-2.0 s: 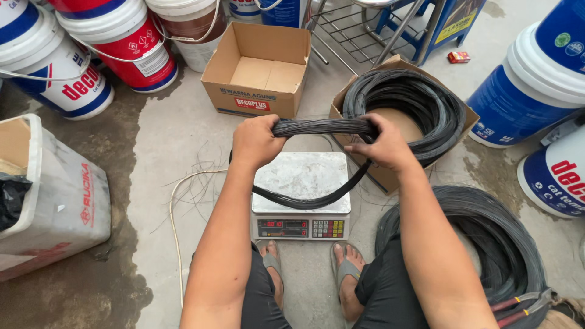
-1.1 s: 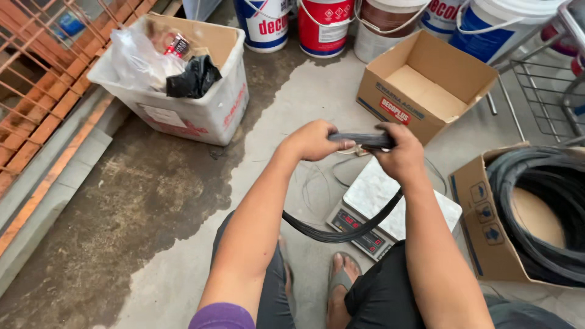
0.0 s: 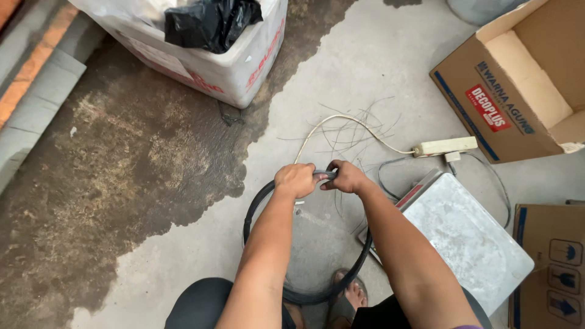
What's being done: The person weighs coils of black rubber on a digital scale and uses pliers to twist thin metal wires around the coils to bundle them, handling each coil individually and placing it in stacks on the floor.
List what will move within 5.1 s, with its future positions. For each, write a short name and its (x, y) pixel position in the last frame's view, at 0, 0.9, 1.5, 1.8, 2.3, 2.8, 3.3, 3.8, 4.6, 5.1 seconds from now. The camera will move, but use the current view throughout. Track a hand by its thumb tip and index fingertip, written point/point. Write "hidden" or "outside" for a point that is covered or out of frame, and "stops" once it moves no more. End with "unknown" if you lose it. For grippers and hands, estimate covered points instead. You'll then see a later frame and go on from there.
small black wire coil: (309, 236) (298, 226) (384, 293) outside outside outside outside outside outside (584, 321)
thin metal tie wire: hidden (321, 150) (534, 112) hidden outside outside outside outside outside outside
left hand: (322, 175)/(310, 176) (315, 168)/(302, 174) (443, 275)/(402, 243) outside/(543, 317) outside outside outside outside outside outside
right hand: (321, 189)/(328, 175) (320, 152)/(319, 151) (530, 120)/(527, 109) unknown

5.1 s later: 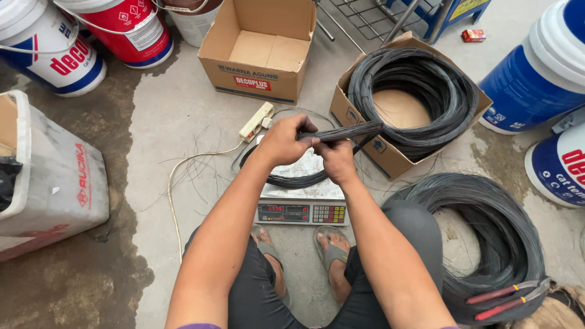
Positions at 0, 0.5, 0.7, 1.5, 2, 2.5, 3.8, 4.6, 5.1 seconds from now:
thin metal tie wire: (317, 138) (323, 140) (319, 139) (320, 124) (313, 138) (315, 134) (311, 134) (311, 139) (311, 133)
left hand: (313, 141)/(314, 132) (320, 145)/(314, 124) (317, 143)/(313, 123) (310, 129)/(311, 128) (312, 136)/(309, 122) (312, 132)/(309, 130) (313, 137)/(319, 129) (309, 136)/(309, 132) (307, 131)/(306, 130)
right hand: (311, 135)/(312, 141) (314, 129)/(315, 129) (310, 128)/(310, 133) (338, 131)/(329, 125) (301, 142)/(301, 143) (304, 139)/(305, 118) (311, 139)/(319, 128) (318, 141)/(315, 144) (309, 136)/(312, 137)

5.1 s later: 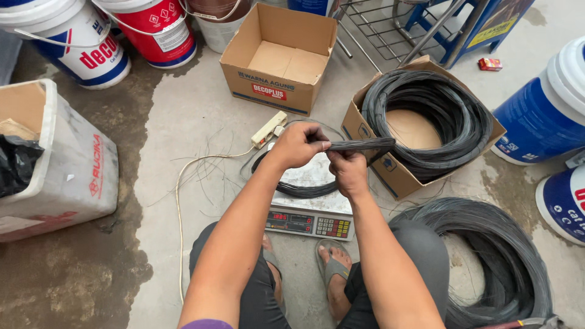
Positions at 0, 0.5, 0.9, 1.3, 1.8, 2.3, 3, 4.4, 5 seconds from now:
small black wire coil: (323, 166) (324, 168) (324, 165) (322, 166) (320, 169) (318, 171) (319, 170) (323, 167) (313, 159)
left hand: (326, 145)/(326, 144) (329, 154)/(327, 148) (325, 145)/(318, 133) (329, 151)/(324, 139) (324, 148)/(324, 140) (325, 145)/(325, 138) (334, 146)/(334, 142) (331, 153)/(331, 142) (312, 141)/(303, 138)
right hand: (327, 149)/(330, 151) (329, 136)/(337, 138) (333, 159)/(330, 152) (336, 147)/(342, 137) (326, 143)/(334, 139) (318, 160)/(324, 151) (331, 145)/(332, 137) (339, 145)/(336, 147) (345, 154)/(358, 145)

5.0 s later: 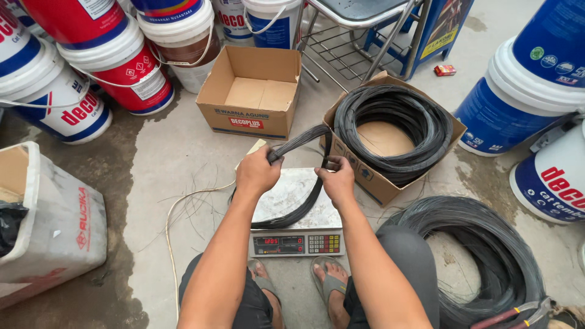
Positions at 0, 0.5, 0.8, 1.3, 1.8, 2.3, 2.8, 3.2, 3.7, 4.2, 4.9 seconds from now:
small black wire coil: (288, 178) (298, 140) (298, 158) (305, 153) (337, 147) (386, 145) (402, 122) (394, 130) (395, 127) stops
left hand: (282, 162)/(274, 160) (242, 138)/(236, 150) (250, 155)/(239, 162) (245, 152)/(240, 160) (277, 165)/(266, 165) (329, 146)/(318, 143) (358, 120)/(343, 112) (360, 151)/(343, 142) (366, 150)/(358, 150) (360, 145)/(345, 138) (392, 180)/(381, 164)
right hand: (318, 169)/(329, 159) (328, 180)/(348, 185) (342, 185)/(353, 185) (352, 172)/(367, 174) (398, 162)/(406, 163) (444, 166)/(452, 169) (447, 143)/(455, 146) (429, 159)/(444, 158) (427, 161)/(440, 161) (426, 155)/(436, 154) (419, 176)/(437, 169)

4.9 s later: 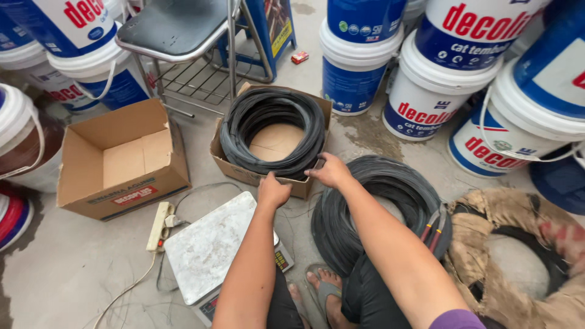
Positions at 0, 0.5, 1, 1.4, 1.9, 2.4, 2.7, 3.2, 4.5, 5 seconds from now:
red-handled pliers: (433, 228) (433, 228) (433, 228) (433, 228) (433, 228) (433, 228) (433, 228) (461, 222) (457, 242) (457, 242)
left hand: (289, 184)/(276, 174) (343, 192)/(334, 174) (387, 204)/(381, 187) (415, 210)/(408, 191) (371, 232)/(367, 220) (338, 226)/(325, 219) (335, 224)/(329, 221) (354, 225)/(331, 217) (346, 218)/(332, 219) (355, 205)/(344, 208)
right hand: (305, 172)/(318, 156) (357, 192)/(371, 178) (416, 203)/(428, 193) (435, 217)/(444, 207) (426, 234)/(442, 231) (418, 234)/(442, 235) (418, 234)/(447, 237) (455, 216)/(462, 221) (417, 238)/(426, 229) (360, 249)/(361, 246)

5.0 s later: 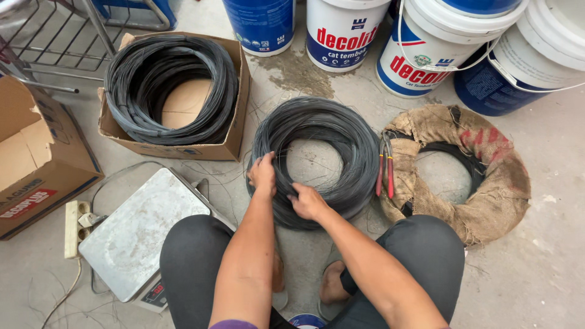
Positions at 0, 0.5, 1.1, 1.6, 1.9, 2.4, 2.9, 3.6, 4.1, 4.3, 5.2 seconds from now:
red-handled pliers: (385, 165) (385, 165) (385, 165) (385, 165) (385, 165) (385, 165) (385, 165) (385, 165) (385, 165) (385, 165) (382, 153)
loose bunch of black wire loops: hidden (311, 140) (310, 149) (308, 149) (315, 141) (308, 148) (310, 151) (320, 141) (330, 135) (334, 121) (326, 99)
left hand: (272, 151)/(266, 156) (268, 178)/(252, 179) (265, 165)/(261, 168) (253, 164)/(247, 173) (266, 169)/(253, 176) (263, 170)/(257, 172) (263, 162)/(260, 167) (301, 132)/(292, 137) (300, 91)/(303, 108) (312, 78)/(310, 101) (321, 69)/(311, 99)
right hand: (288, 195)/(290, 191) (286, 168)/(293, 172) (281, 191)/(289, 178) (278, 180)/(287, 185) (293, 156)/(302, 166) (279, 181)/(289, 173) (274, 202)/(287, 179) (288, 183)/(294, 185) (304, 162)/(313, 172) (300, 161)/(311, 170) (366, 173)/(381, 166)

